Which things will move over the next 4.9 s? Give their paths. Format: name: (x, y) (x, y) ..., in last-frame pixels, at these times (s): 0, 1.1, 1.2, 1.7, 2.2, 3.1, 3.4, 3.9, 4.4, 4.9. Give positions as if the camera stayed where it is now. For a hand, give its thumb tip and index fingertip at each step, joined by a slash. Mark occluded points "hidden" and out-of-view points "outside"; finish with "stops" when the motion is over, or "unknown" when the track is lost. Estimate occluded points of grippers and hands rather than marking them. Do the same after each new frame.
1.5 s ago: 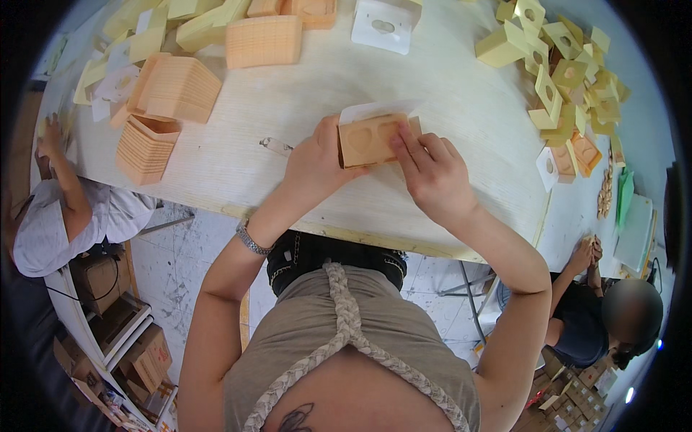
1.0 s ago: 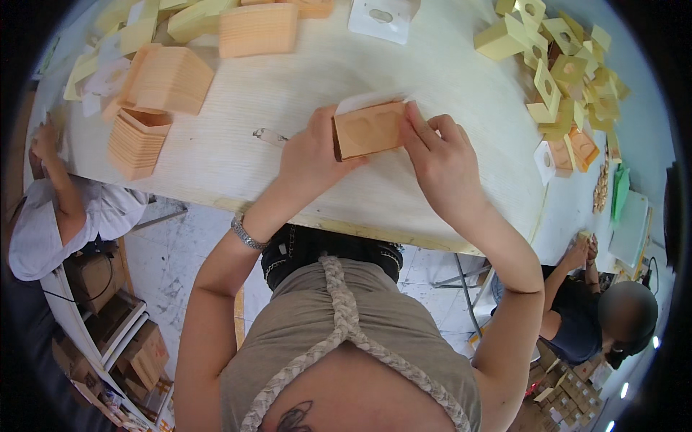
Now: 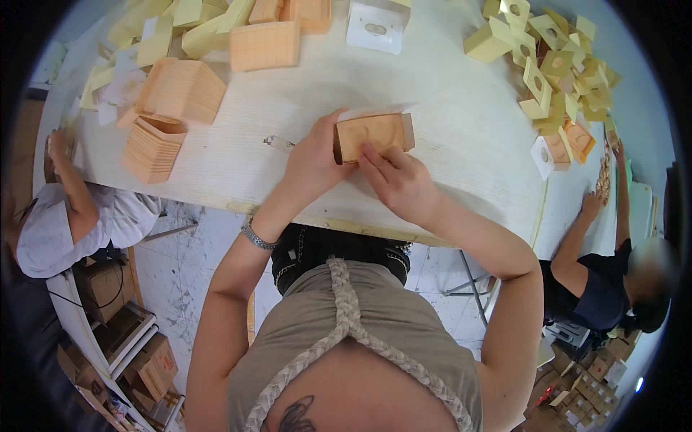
yellow carton with white-lined lid: (374, 133) (625, 60) (625, 60) hidden hidden hidden hidden hidden hidden hidden
yellow carton with white-lined lid: (377, 23) (414, 37) (377, 68) (300, 145) (326, 139) (340, 138) (341, 145) (356, 125) stops
peach heart insert tray: hidden hidden hidden hidden (447, 91) (416, 124) (383, 123) (380, 135) (352, 133) (356, 131)
short stack of peach heart insert trays: (310, 14) (310, 14) (310, 14) (394, 62) (447, 96) (467, 86) stops
left hand: (356, 164)/(340, 112) (370, 30)/(385, 2) (326, 63)/(338, 34) (276, 147)/(263, 129) (297, 142)/(278, 114) (316, 136)/(301, 102) (332, 174)/(305, 117) (347, 163)/(318, 93) stops
right hand: (378, 179)/(366, 156) (436, 89)/(438, 81) (421, 53)/(423, 44) (412, 85)/(414, 77) (447, 118)/(453, 113) (433, 154)/(417, 149) (391, 162)/(398, 126) (404, 167)/(387, 148) (391, 149)/(374, 131) (406, 154)/(395, 138)

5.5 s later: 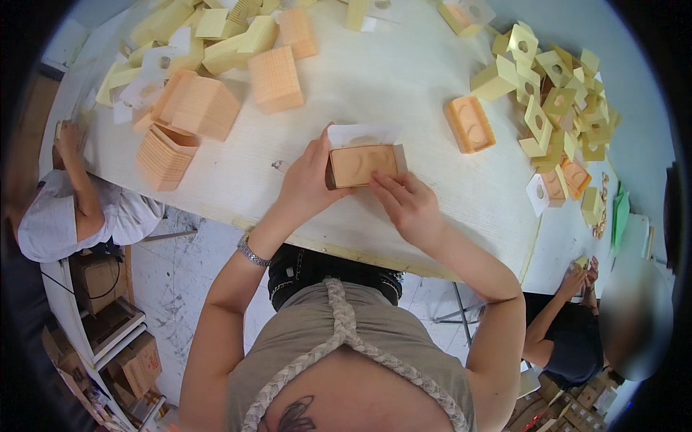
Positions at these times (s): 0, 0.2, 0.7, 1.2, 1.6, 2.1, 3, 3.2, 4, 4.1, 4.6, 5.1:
yellow carton with white-lined lid: (364, 159) (362, 159) (556, 60) (539, 115) stops
peach heart insert tray: (363, 165) (362, 165) (564, 60) hidden hidden hidden hidden hidden hidden hidden hidden hidden
short stack of peach heart insert trays: (469, 124) (469, 124) (469, 124) (463, 118) (462, 123) (462, 123) (461, 116) (446, 124) (437, 112) stops
yellow carton with white-lined lid: (367, 13) (367, 13) outside (353, 85) (325, 140) (342, 151) (345, 145) (344, 145) (347, 144) (346, 140) (348, 145) (352, 143)
peach heart insert tray: hidden hidden hidden (456, 115) (392, 142) (354, 157) (354, 146) stops
left hand: (353, 188)/(329, 120) (352, 185)/(328, 119) (363, 10)/outside (350, 105)/(324, 70) (334, 167)/(291, 125) (337, 184)/(318, 119) (338, 178)/(323, 120) (337, 178)/(324, 121) (338, 176)/(326, 122) (337, 176)/(324, 123) (341, 177)/(328, 122) (340, 175)/(327, 133)
right hand: (383, 204)/(375, 182) (379, 205)/(372, 181) (463, 121)/(473, 108) (461, 135)/(469, 138) (383, 215)/(384, 189) (377, 172)/(355, 152) (461, 136)/(462, 107) (480, 133)/(458, 111) (379, 163)/(372, 144) (380, 162)/(368, 137) (383, 167)/(369, 142) (395, 165)/(381, 148)

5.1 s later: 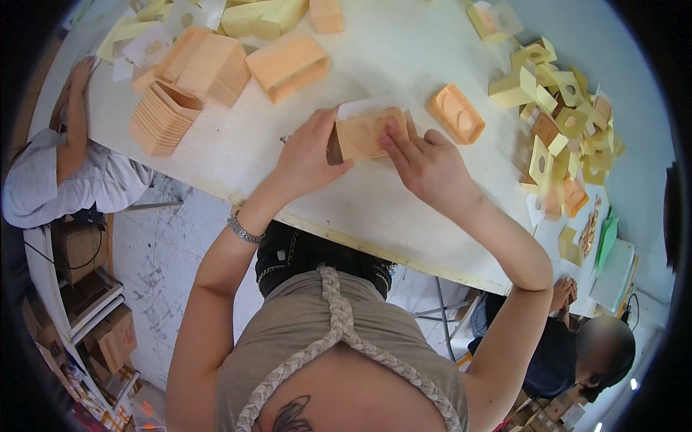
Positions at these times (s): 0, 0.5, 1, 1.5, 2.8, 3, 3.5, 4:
yellow carton with white-lined lid: (371, 130) (370, 129) (375, 138) (371, 138) (552, 102) (614, 112) stops
peach heart insert tray: (372, 135) (372, 134) (374, 144) (372, 142) (551, 111) (619, 118) stops
yellow carton with white-lined lid: (282, 16) (282, 16) (282, 16) (282, 16) (282, 16) outside (293, 1) (303, 16)
peach heart insert tray: hidden hidden hidden hidden hidden hidden (446, 117) (497, 120)
left hand: (347, 161)/(341, 117) (348, 161)/(339, 116) (348, 168)/(348, 108) (345, 169)/(343, 98) (340, 146)/(335, 76) (291, 20)/outside (288, 5)/outside (294, 21)/outside
right hand: (408, 159)/(396, 139) (409, 128)/(402, 116) (394, 138)/(391, 125) (395, 166)/(390, 153) (503, 129)/(519, 119) (472, 131)/(487, 111) (441, 139)/(442, 137) (481, 129)/(479, 131)

